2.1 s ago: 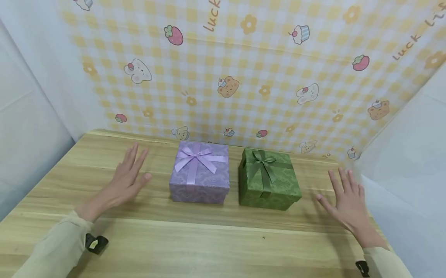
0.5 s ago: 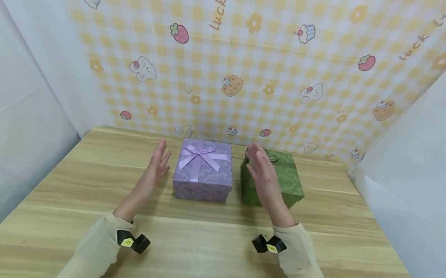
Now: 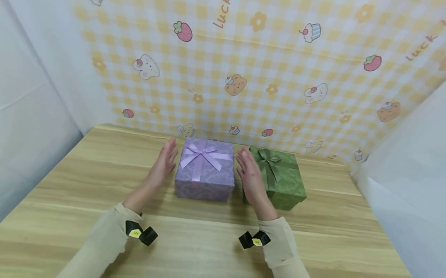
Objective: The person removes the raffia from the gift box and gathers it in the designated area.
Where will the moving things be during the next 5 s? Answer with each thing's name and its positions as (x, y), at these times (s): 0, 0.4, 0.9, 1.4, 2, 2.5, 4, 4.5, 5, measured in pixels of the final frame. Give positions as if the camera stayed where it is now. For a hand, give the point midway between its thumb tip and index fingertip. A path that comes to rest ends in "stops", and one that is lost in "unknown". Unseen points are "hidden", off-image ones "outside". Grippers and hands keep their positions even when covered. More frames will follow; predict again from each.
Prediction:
left hand: (166, 139) (175, 148) (177, 148) (176, 151) (176, 154) (178, 154) unknown
right hand: (241, 149) (235, 154) (232, 158) (230, 162) (228, 163) (228, 163) (225, 162) (224, 161) (229, 160)

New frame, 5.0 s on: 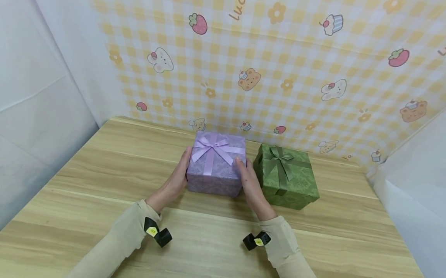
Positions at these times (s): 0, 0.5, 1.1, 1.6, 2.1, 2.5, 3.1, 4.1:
purple gift box lid with bow: (217, 157) (219, 156) (217, 154) (216, 153) (217, 150) (218, 147) (215, 142) (180, 125)
right hand: (240, 156) (241, 154) (241, 154) (243, 153) (243, 151) (244, 151) (242, 148) (215, 135)

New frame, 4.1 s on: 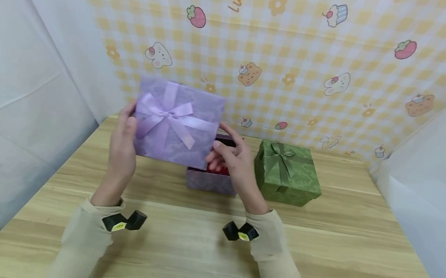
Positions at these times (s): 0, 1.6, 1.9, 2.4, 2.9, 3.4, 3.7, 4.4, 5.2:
purple gift box lid with bow: (178, 122) (136, 155) (138, 158) (140, 163) (146, 165) (152, 166) (153, 167) (154, 165) (158, 164)
left hand: (131, 107) (106, 143) (109, 143) (112, 148) (122, 150) (124, 158) (123, 160) (124, 155) (125, 136)
right hand: (214, 132) (163, 157) (165, 159) (161, 165) (164, 168) (166, 168) unknown

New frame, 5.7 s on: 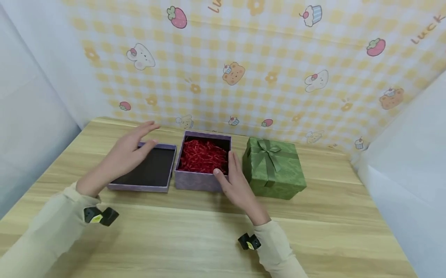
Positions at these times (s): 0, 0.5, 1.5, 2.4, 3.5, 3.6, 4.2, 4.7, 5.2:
bunch of red raffia: (203, 157) (203, 157) (212, 161) stops
left hand: (155, 132) (205, 152) (212, 162) (213, 165) (211, 165) (211, 165) (210, 168) (207, 171) (212, 166)

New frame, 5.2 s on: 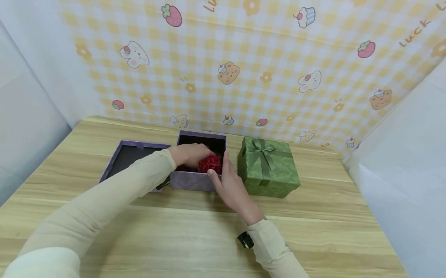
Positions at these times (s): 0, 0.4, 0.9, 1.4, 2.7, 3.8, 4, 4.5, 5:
bunch of red raffia: (208, 164) (203, 153) (201, 142) (197, 150) (183, 218) (190, 218) (190, 218) (191, 217) (193, 220)
left hand: (207, 165) (205, 145) (206, 132) (205, 143) (185, 208) (192, 218) (193, 218) (203, 224) (206, 229)

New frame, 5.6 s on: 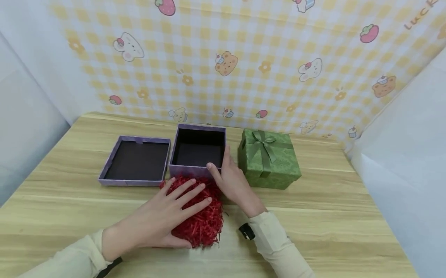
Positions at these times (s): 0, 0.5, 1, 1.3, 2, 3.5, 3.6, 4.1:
left hand: (199, 225) (202, 222) (227, 153) (232, 134) (236, 147) (233, 142) stops
right hand: (215, 154) (230, 150) (295, 143) (309, 144) (294, 155) (295, 151) stops

